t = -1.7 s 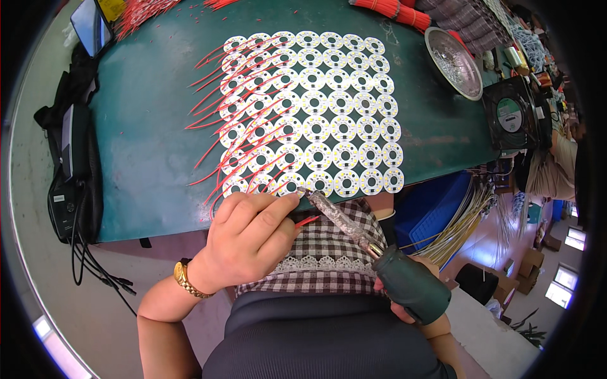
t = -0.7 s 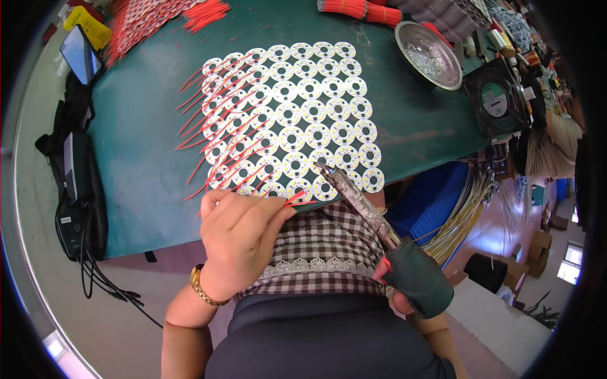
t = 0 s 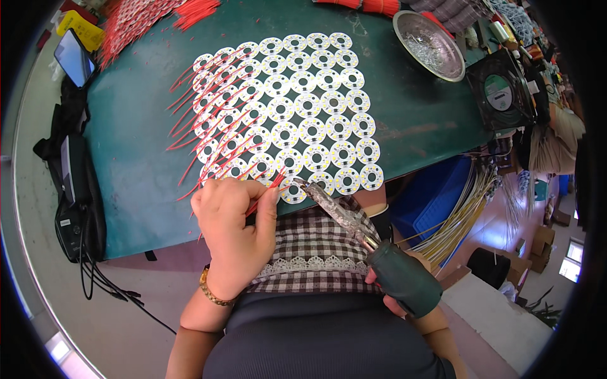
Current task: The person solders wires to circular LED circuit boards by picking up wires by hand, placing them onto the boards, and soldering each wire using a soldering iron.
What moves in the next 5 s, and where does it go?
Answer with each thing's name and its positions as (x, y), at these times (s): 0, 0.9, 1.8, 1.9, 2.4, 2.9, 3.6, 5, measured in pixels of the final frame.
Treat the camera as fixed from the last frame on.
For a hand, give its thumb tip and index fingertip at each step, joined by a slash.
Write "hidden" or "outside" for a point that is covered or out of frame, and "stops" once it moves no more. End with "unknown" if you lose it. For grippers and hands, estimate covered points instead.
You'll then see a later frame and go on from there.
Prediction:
green soldering gun: (381, 254) (394, 254) (387, 257) (384, 259) (380, 262) (405, 257) (377, 242) (383, 235)
small bunch of red wires: (271, 187) (274, 185) (281, 191) (281, 192) (283, 191) (285, 190) (280, 174) (273, 162)
left hand: (273, 192)/(264, 200) (274, 191)/(269, 200) (282, 196)/(277, 204) (282, 198)/(277, 206) (283, 197)/(278, 203) (283, 197)/(278, 203) (277, 176)/(271, 185) (264, 166)/(258, 167)
right hand: (371, 288)/(372, 271) (368, 285)/(374, 274) (375, 287)/(381, 278) (372, 290)/(376, 274) (370, 287)/(376, 272) (384, 278)/(382, 277) (363, 289)/(368, 261) (359, 273)/(368, 247)

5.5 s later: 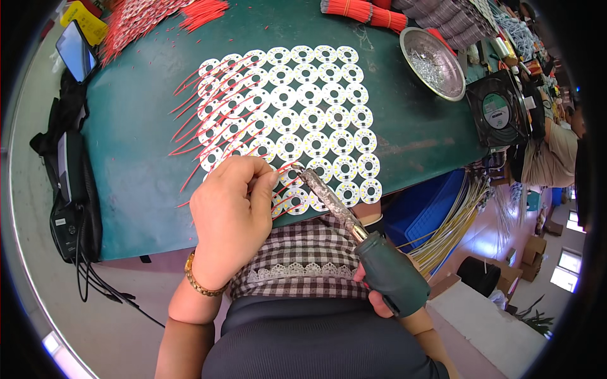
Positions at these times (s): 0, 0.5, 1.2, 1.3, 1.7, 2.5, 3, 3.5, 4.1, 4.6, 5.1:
green soldering gun: (368, 245) (366, 247) (378, 228) (376, 225) (365, 226) (388, 222) (386, 210) (367, 211) (378, 216) (379, 228) (372, 228)
small bunch of red wires: (279, 171) (280, 169) (277, 159) (279, 158) (279, 160) (282, 162) (277, 147) (278, 148) (278, 149) (273, 154) hidden
left hand: (264, 175)/(260, 175) (265, 171)/(261, 171) (264, 165)/(260, 168) (265, 165)/(261, 168) (264, 168)/(261, 170) (270, 168)/(264, 171) (271, 151)/(261, 152) (262, 154)/(259, 158) (263, 155)/(258, 159) (267, 179)/(286, 157) (273, 189)/(290, 157)
right hand: (353, 289)/(359, 262) (358, 278)/(360, 267) (361, 278)/(368, 263) (357, 247)/(365, 245) (352, 276)/(356, 251) (368, 272)/(370, 250) (370, 264)/(372, 245) (361, 267)/(358, 251) (363, 267)/(365, 251) (371, 277)/(373, 250) (372, 272)/(366, 262)

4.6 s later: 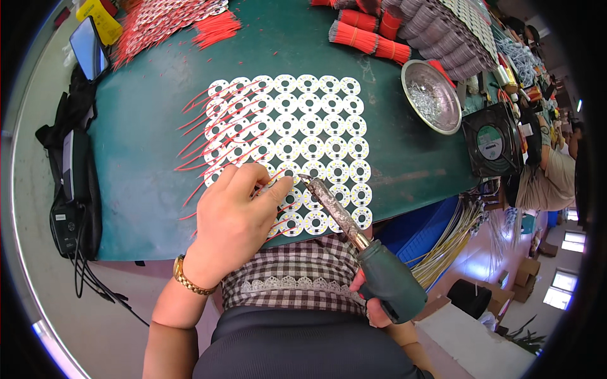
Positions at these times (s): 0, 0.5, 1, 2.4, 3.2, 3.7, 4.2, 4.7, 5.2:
green soldering gun: (369, 251) (363, 250) (376, 256) (420, 111) (410, 113) (385, 136) (375, 157) (365, 162) (383, 174)
small bunch of red wires: hidden hidden hidden (211, 34) (195, 52) (271, 97) (275, 100) stops
left hand: (266, 199)/(286, 181) (271, 210)/(289, 181) (271, 210)/(286, 180) (216, 47)/(214, 44) (196, 47)/(197, 47) (263, 97)/(255, 104) (263, 101)/(255, 107) (266, 105)/(256, 110) (267, 105)/(257, 110)
right hand: (358, 297)/(362, 271) (360, 292)/(355, 282) (354, 292)/(357, 276) (415, 153)/(397, 131) (410, 155)/(390, 133) (377, 175)/(372, 148) (370, 196)/(365, 182) (367, 200)/(362, 182) (373, 216)/(371, 192)

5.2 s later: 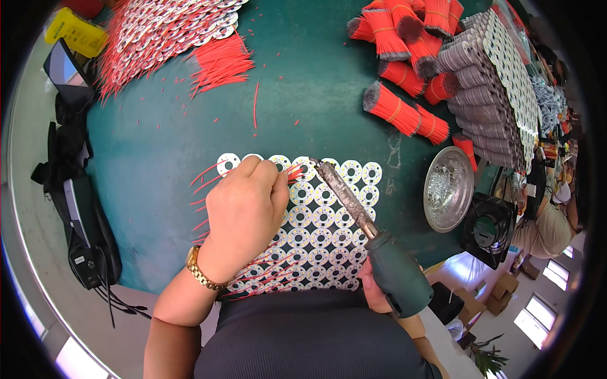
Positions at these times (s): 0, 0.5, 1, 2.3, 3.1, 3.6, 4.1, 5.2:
green soldering gun: (379, 244) (378, 235) (367, 239) (368, 243) (378, 245) (359, 254) (367, 255) (363, 258)
small bunch of red wires: (292, 173) (247, 169) (299, 182) (303, 181) (296, 196) (287, 195) (289, 193) (288, 190)
left hand: (281, 176)/(270, 186) (236, 167)/(224, 183) (286, 180)/(276, 184) (290, 181)/(278, 188) (285, 200)/(271, 206) (278, 194)/(265, 200) stops
right hand: (361, 278)/(364, 261) (355, 273)/(360, 253) (355, 280)/(360, 258) (353, 282)/(357, 266) (360, 279)/(367, 253) (347, 288)/(352, 272) (347, 289)/(355, 267) (347, 290)/(353, 275)

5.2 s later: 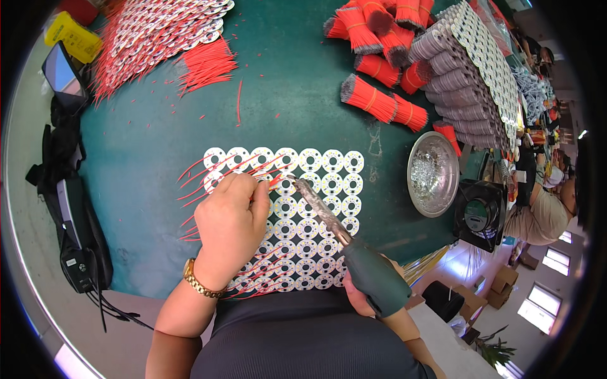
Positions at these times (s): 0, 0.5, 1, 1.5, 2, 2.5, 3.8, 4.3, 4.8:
green soldering gun: (353, 251) (367, 253) (363, 253) (358, 254) (353, 253) (353, 254) (353, 268) (341, 260) (334, 261)
small bunch of red wires: (272, 183) (234, 173) (280, 198) (278, 198) (278, 198) (277, 197) (263, 206) (260, 210) (260, 212)
left hand: (263, 183)/(253, 195) (229, 179)/(223, 190) (271, 196)/(259, 204) (270, 194)/(260, 204) (268, 194)/(258, 206) (271, 192)/(259, 204) (260, 203)/(250, 212) stops
right hand: (340, 285)/(345, 269) (352, 279)/(351, 275) (348, 283)/(350, 266) (348, 283)/(350, 281) (339, 291)/(346, 274) (340, 292)/(350, 272) (330, 300)/(336, 277) (327, 293)/(328, 286) (325, 296)/(324, 294)

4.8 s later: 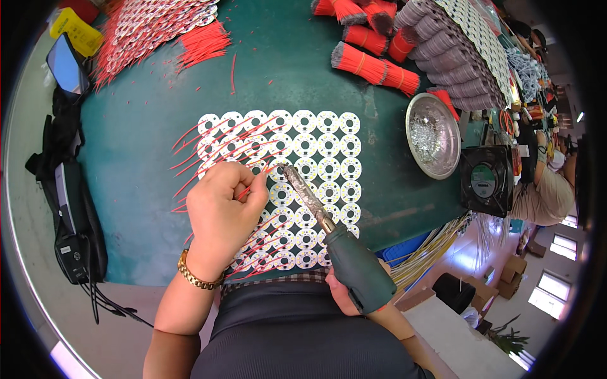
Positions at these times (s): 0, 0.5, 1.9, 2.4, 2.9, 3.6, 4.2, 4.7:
green soldering gun: (337, 237) (345, 236) (348, 243) (349, 243) (348, 244) (354, 255) (340, 255) (366, 254)
small bunch of red wires: (254, 183) (257, 184) (269, 187) (269, 187) (261, 191) (262, 199) stops
left hand: (255, 177)/(246, 186) (258, 177)/(248, 188) (264, 186)/(254, 191) (266, 186)/(255, 193) (258, 191)/(247, 198) (262, 194)/(253, 205) stops
right hand: (330, 276)/(329, 274) (330, 273)/(332, 268) (331, 290)/(334, 265) (330, 288)/(333, 261) (335, 277)/(335, 272) (339, 280)/(335, 270) (325, 294)/(329, 270) (336, 290)/(339, 271)

